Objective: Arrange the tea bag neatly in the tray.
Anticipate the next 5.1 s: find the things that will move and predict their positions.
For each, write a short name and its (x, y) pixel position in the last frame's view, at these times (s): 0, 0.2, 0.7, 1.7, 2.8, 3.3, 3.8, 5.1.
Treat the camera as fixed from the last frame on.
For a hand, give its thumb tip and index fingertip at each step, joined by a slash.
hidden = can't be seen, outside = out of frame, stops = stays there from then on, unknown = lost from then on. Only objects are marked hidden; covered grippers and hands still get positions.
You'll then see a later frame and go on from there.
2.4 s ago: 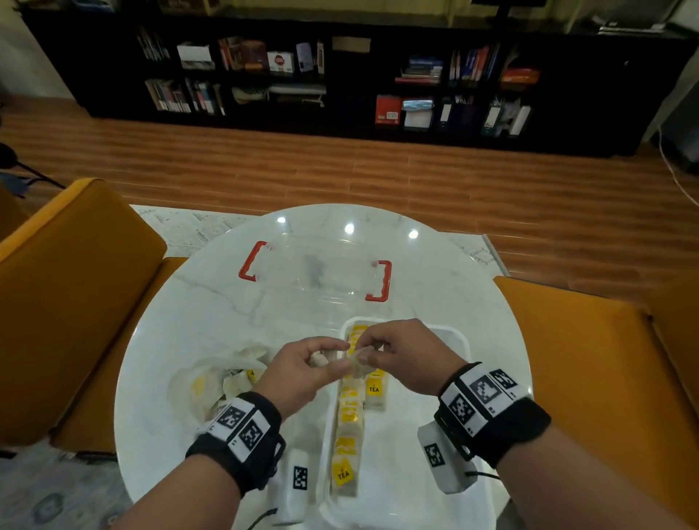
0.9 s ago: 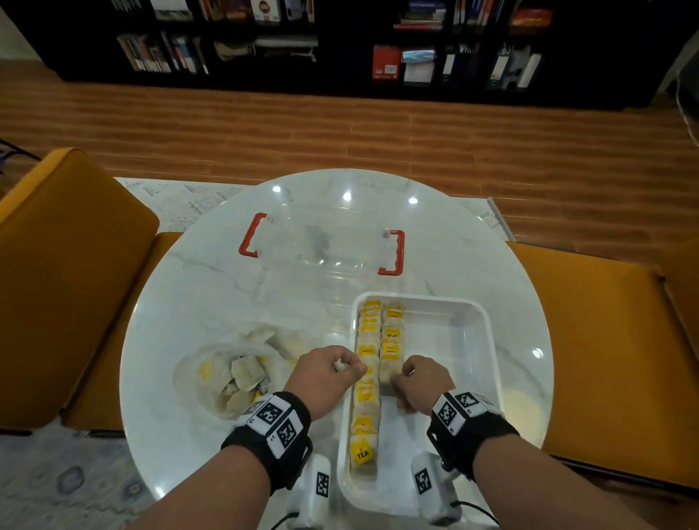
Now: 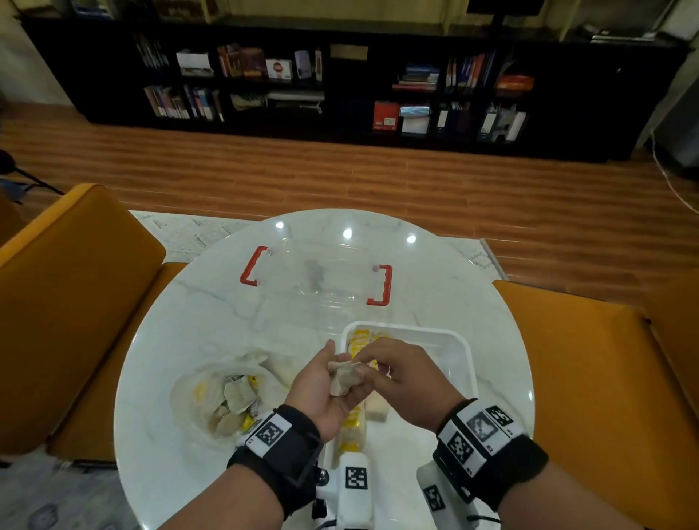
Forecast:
tea bag: (346, 376) (359, 364) (365, 349) (373, 409) (375, 417) (375, 417) (375, 417) hidden
tea bag with yellow tag: hidden hidden hidden hidden hidden (341, 370) (367, 362) (373, 417)
left hand: (333, 340)/(360, 356) (340, 357)/(348, 360) (378, 357)/(371, 364) (341, 382)/(338, 387) (338, 353)/(328, 373) (306, 324)/(362, 348) (336, 344)/(346, 367) (350, 390)/(344, 390)
right hand: (356, 368)/(346, 369) (365, 352)/(361, 358) (371, 341)/(369, 347) (378, 394)/(379, 399) (373, 378)/(386, 375) (344, 393)/(341, 368) (370, 345)/(365, 350) (379, 403)/(380, 406)

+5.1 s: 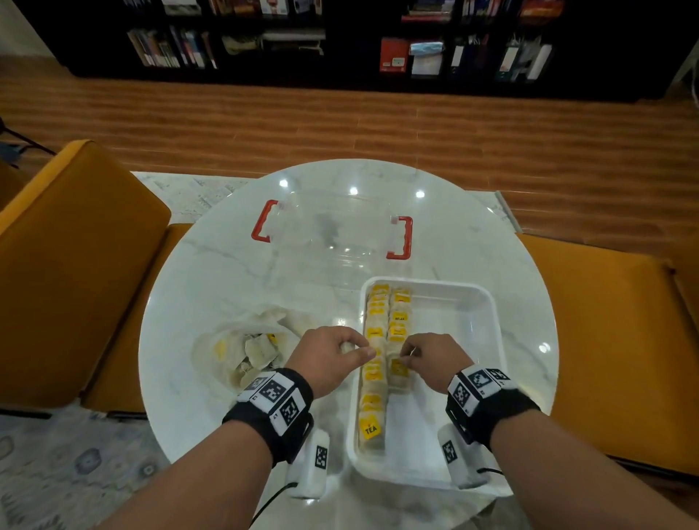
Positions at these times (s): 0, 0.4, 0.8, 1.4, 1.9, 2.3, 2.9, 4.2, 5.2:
clear plastic bag of tea bags: (247, 350) (247, 350) (247, 350) (247, 350) (247, 350) (247, 350) (247, 350) (252, 361) (230, 321)
tea bag with yellow tag: hidden hidden hidden (354, 336) (384, 313) (394, 313) (400, 375) hidden hidden
left hand: (374, 344)/(367, 345) (366, 349)/(347, 353) (368, 355)/(350, 358) (340, 282)/(371, 323) (397, 322)/(395, 314) (406, 330)/(392, 335) (367, 342)/(356, 343) (221, 344)/(231, 328) (272, 339)/(255, 314)
right hand: (401, 357)/(402, 359) (399, 371)/(423, 374) (394, 367)/(412, 381) (356, 352)/(344, 326) (387, 311)/(387, 310) (400, 306)/(397, 306) (398, 369)/(409, 368) (277, 371)/(271, 349) (284, 338)/(261, 283)

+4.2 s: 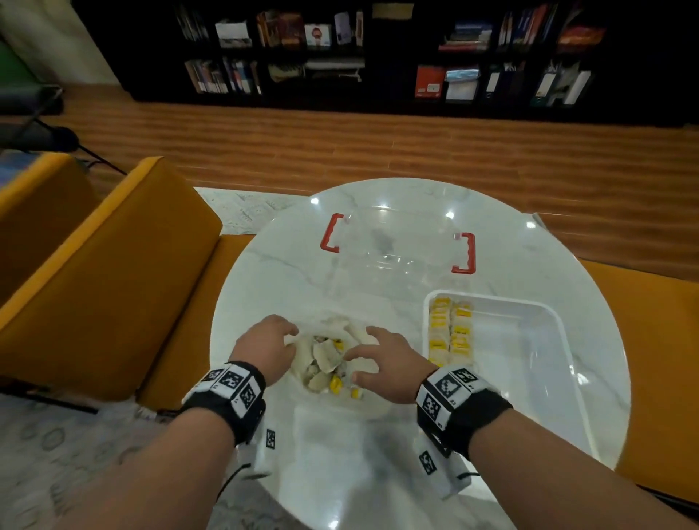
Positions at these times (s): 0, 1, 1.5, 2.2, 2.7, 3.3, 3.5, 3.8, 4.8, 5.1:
clear plastic bag of tea bags: (327, 363) (308, 324) (324, 328) (331, 330) (340, 357) stops
tea bag: hidden hidden hidden hidden (336, 331) (330, 328) (332, 329) (330, 334) (347, 307) (344, 308)
left hand: (293, 345)/(301, 331) (339, 344)/(321, 320) (344, 338)/(336, 328) (342, 324)/(337, 324) (328, 327)/(336, 313) (328, 317)/(331, 314) (329, 316)/(338, 317) (324, 319)/(336, 314) (353, 307)/(344, 313) (351, 306)/(342, 311)
right hand: (351, 374)/(342, 353) (359, 342)/(339, 289) (377, 338)/(350, 287) (368, 332)/(354, 278) (341, 318)/(340, 306) (340, 320)/(333, 320) (331, 336)/(330, 317) (342, 326)/(337, 322) (349, 307)/(347, 299) (354, 305)/(349, 302)

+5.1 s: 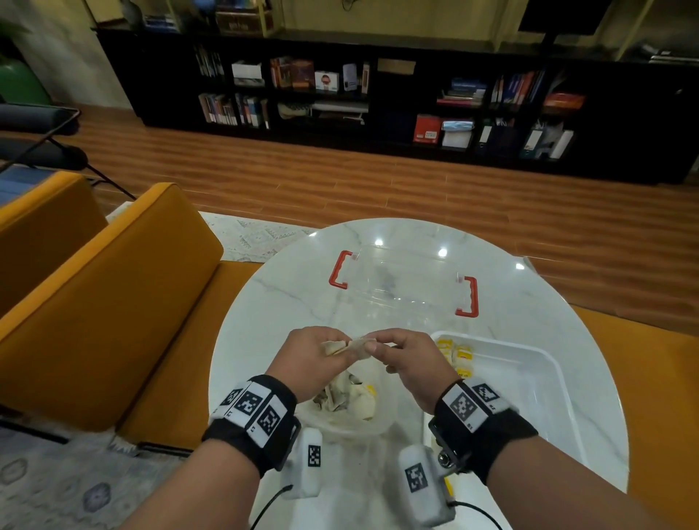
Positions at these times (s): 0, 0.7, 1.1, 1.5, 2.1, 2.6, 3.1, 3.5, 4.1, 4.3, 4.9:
tea bag: (359, 348) (427, 352) (485, 440) (469, 447) (477, 450) (477, 450) (477, 450) (477, 450) (477, 450) (477, 450) hidden
tea bag with yellow tag: hidden (343, 377) (360, 393) (350, 397) (341, 374) (358, 370) (376, 337) (396, 338) (421, 341) (434, 355) (470, 470)
left hand: (365, 345)/(355, 350) (360, 352)/(361, 356) (378, 368)/(377, 372) (368, 370)/(367, 373) (359, 340)/(362, 347) (355, 329)/(367, 344) (348, 328)/(349, 341) (411, 345)/(401, 340) (421, 355)/(396, 361) (417, 370)/(409, 375) (398, 380)/(392, 381)
right hand: (366, 343)/(362, 341) (434, 345)/(428, 343) (486, 423)/(488, 432) (475, 429)/(473, 436) (448, 379)/(451, 380) (358, 363)/(365, 365) (381, 327)/(385, 333) (399, 331)/(399, 331) (417, 341)/(421, 336) (435, 351)/(434, 350) (472, 466)/(466, 458)

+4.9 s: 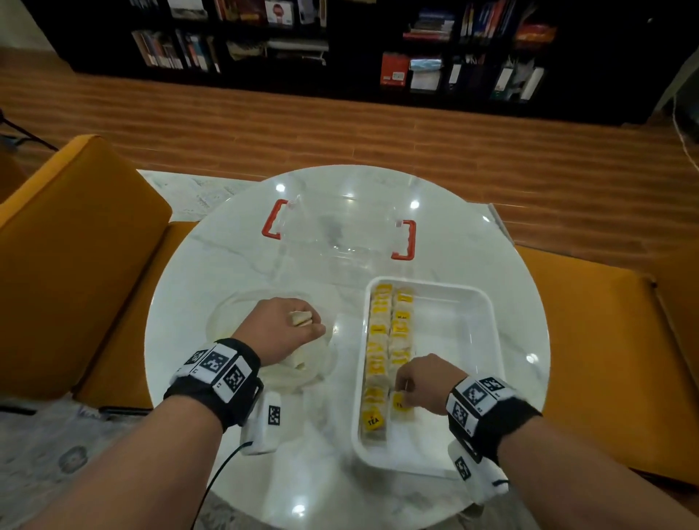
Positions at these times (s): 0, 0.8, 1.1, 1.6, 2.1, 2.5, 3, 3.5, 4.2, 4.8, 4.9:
tea bag with yellow tag: (401, 402) (399, 384) (399, 384) (399, 384) (399, 384) (399, 384) (399, 384) (399, 384) hidden hidden hidden
tea bag with yellow tag: hidden (273, 322) (296, 300) (350, 301) (412, 299) (454, 287) (469, 268) (470, 269) (406, 385) (396, 386) (396, 386)
tea bag with yellow tag: hidden hidden (277, 307) (330, 303) (382, 300) (401, 309) (405, 313) (428, 270) (362, 363) (362, 370) (362, 370)
left hand: (324, 325)/(318, 327) (290, 295)/(287, 304) (264, 250)/(309, 282) (348, 264)/(360, 281) (379, 271)/(394, 283) (397, 259)/(411, 285) (423, 253)/(422, 274) (462, 275)/(465, 278) (380, 363)/(375, 372) (378, 369)/(372, 382) (379, 368)/(371, 382)
right hand: (402, 399)/(398, 392) (393, 352)/(412, 352) (344, 294)/(342, 293) (356, 302)/(364, 291) (415, 309)/(426, 307) (447, 297)/(455, 292) (467, 274)/(460, 274) (461, 258)/(458, 257) (413, 374)/(414, 380) (407, 380)/(404, 384) (407, 379)/(404, 382)

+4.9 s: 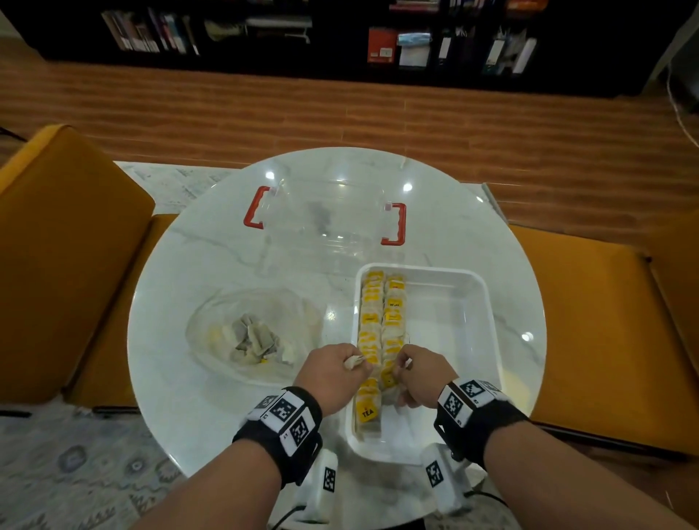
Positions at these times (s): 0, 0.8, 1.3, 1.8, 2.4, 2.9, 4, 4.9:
tea bag with yellow tag: (353, 362) (355, 366) (324, 333) (338, 324) (405, 338) (388, 281) (402, 301) (401, 283)
left hand: (371, 358)/(363, 373) (373, 360)/(365, 365) (320, 300)/(344, 319) (338, 301)/(353, 309) (359, 287)/(370, 304) (375, 295)/(364, 272) (387, 291)/(389, 289) (390, 281)/(399, 292)
right hand: (400, 367)/(398, 371) (377, 397)/(388, 389) (362, 336)/(359, 333) (369, 309)/(377, 313) (392, 262)/(401, 266) (397, 231)/(407, 236) (423, 234)/(432, 237) (401, 289)/(411, 271)

